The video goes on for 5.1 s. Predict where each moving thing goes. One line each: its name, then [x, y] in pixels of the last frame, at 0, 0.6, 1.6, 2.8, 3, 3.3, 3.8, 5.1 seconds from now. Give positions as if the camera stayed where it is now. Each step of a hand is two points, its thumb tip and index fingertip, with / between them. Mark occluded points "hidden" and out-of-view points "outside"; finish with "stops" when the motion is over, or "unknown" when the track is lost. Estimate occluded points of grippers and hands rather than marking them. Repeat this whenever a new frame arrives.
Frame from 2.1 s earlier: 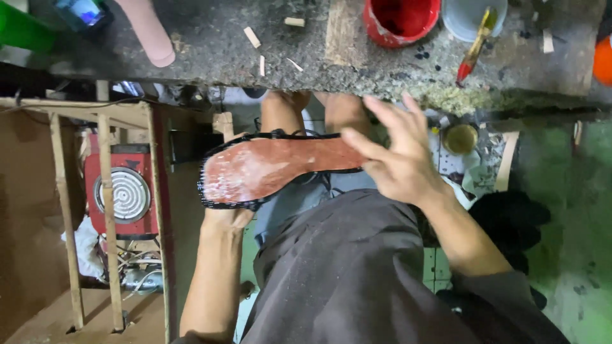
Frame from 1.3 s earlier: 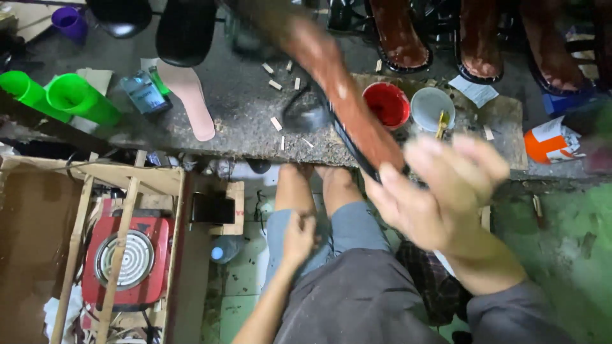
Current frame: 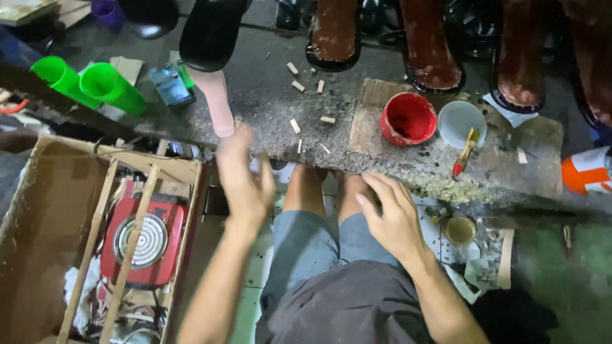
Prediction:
black strappy sandal with pink sole: [212, 31] outside [349, 219] [322, 189] [322, 211] [326, 211] [335, 226] [332, 243]
left hand: [262, 153]/[252, 135] [187, 5]/outside [303, 226]/[325, 223] [298, 202]/[299, 173] [298, 182]/[314, 173] [304, 182]/[312, 192] [311, 198]/[333, 174] [324, 227]/[344, 200]
right hand: [357, 196]/[363, 177] [386, 227]/[386, 208] [380, 203]/[425, 162] [348, 229]/[365, 200] [421, 165]/[446, 138] [421, 124]/[410, 122] [424, 182]/[406, 166] [358, 231]/[351, 207]

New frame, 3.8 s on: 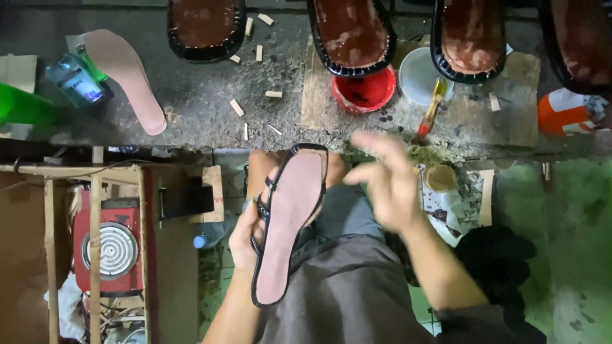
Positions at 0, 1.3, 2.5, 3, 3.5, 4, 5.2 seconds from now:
black strappy sandal with pink sole: [287, 222] [285, 243] [270, 233] [289, 234] [289, 239] [290, 242] [291, 232]
left hand: [252, 199]/[275, 165] [269, 232]/[289, 195] [224, 209]/[265, 187] [251, 215]/[283, 186] [261, 228]/[287, 196] [266, 235]/[291, 201] [266, 232]/[290, 198]
right hand: [377, 161]/[357, 144] [306, 231]/[296, 205] [374, 84]/[356, 90] [317, 233]/[295, 207] [302, 239]/[294, 211] [309, 254]/[293, 229] [313, 223]/[306, 201]

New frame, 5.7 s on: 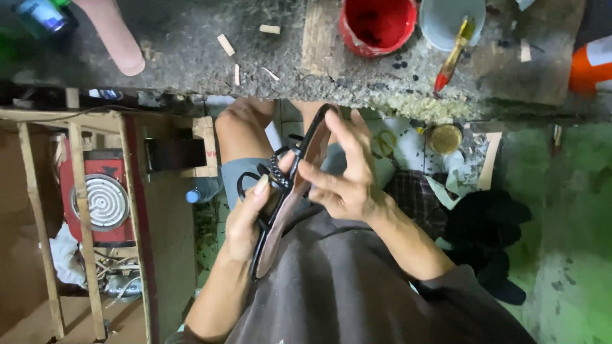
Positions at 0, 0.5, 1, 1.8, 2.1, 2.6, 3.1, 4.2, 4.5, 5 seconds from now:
black strappy sandal with pink sole: [293, 191] [285, 191] [272, 195] [265, 188] [285, 189] [283, 195] [278, 191] [290, 181] [293, 186] [293, 185]
left hand: [261, 188]/[285, 153] [255, 183]/[279, 151] [248, 169]/[275, 143] [219, 167]/[258, 142] [245, 165]/[287, 143] [240, 176]/[286, 150] [237, 171]/[271, 159] [246, 167]/[286, 147] [252, 168]/[293, 148] [256, 168]/[295, 149]
right hand: [313, 205]/[294, 177] [324, 166]/[305, 143] [290, 178]/[280, 156] [373, 70]/[357, 63] [299, 189]/[280, 161] [300, 214]/[281, 187] [333, 121]/[320, 91] [306, 196]/[292, 164] [316, 189]/[298, 159] [322, 193]/[304, 166]

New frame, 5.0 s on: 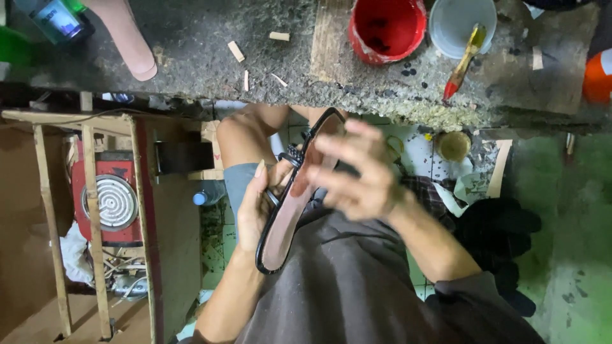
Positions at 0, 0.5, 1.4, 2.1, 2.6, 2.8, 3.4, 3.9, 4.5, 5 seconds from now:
black strappy sandal with pink sole: [298, 189] [280, 185] [292, 183] [298, 179] [298, 174] [296, 176] [294, 183] [279, 168] [292, 162] [292, 160]
left hand: [261, 172]/[301, 153] [234, 168]/[262, 168] [249, 178]/[287, 159] [246, 173]/[286, 155] [251, 176]/[287, 159] [248, 177]/[283, 158] [249, 176]/[286, 159] [234, 162]/[266, 143] [249, 165]/[273, 132] [249, 168]/[284, 134]
right hand: [327, 198]/[310, 171] [417, 34]/[415, 9] [314, 199]/[299, 166] [303, 223]/[290, 194] [298, 228]/[287, 203] [299, 240]/[285, 215] [307, 203]/[292, 175] [401, 16]/[405, 7] [291, 230]/[273, 194] [287, 216]/[276, 186]

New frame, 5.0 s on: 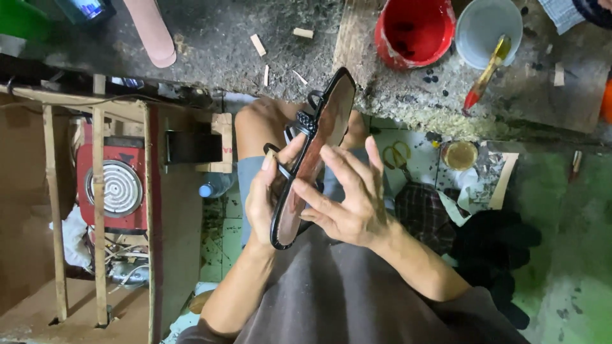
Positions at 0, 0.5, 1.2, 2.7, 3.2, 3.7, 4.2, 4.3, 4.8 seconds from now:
black strappy sandal with pink sole: [312, 159] [311, 158] [309, 159] [309, 172] [309, 169] [309, 173] [311, 168] [307, 164] [299, 154]
left hand: [268, 164]/[305, 132] [268, 167]/[298, 137] [270, 163]/[303, 140] [278, 179]/[300, 151] [268, 170]/[296, 141] [270, 173]/[297, 151] [277, 169]/[302, 145] [270, 163]/[297, 140] [229, 149]/[276, 123]
right hand: [303, 214]/[294, 184] [329, 188]/[311, 165] [301, 226]/[285, 196] [347, 164]/[375, 155] [325, 206]/[310, 168] [327, 190]/[319, 154] [339, 180]/[330, 156] [320, 203]/[309, 180] [425, 26]/[427, 8]

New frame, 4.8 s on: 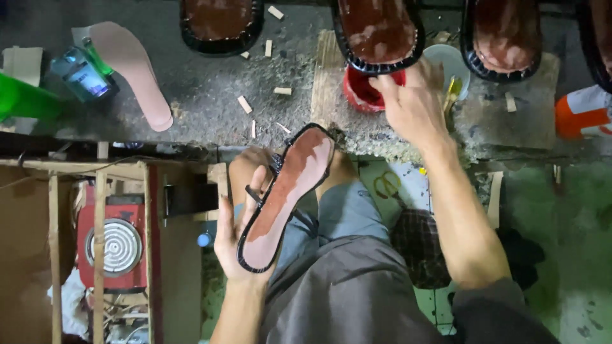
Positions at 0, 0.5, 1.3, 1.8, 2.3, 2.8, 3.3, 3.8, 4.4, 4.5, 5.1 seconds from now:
black strappy sandal with pink sole: [285, 196] [298, 186] [310, 205] [312, 203] [278, 201] [297, 189] [323, 232] [327, 260] [329, 248] [328, 244] [341, 256]
left hand: [222, 198]/[263, 170] [236, 210]/[258, 163] [252, 209]/[280, 163] [254, 195]/[284, 161] [210, 206]/[254, 171] [235, 208]/[258, 161] [275, 214]/[306, 180] [306, 210]/[338, 206] [317, 196]/[340, 215] [319, 197]/[347, 214] [317, 186]/[349, 211]
right hand: [382, 78]/[383, 64] [298, 246]/[278, 218] [300, 282]/[283, 251] [301, 274]/[285, 247] [380, 80]/[371, 73] [321, 269]/[289, 244] [317, 306]/[298, 267] [319, 301]/[298, 261] [326, 294]/[302, 256] [328, 280]/[306, 241] [318, 265]/[297, 235]

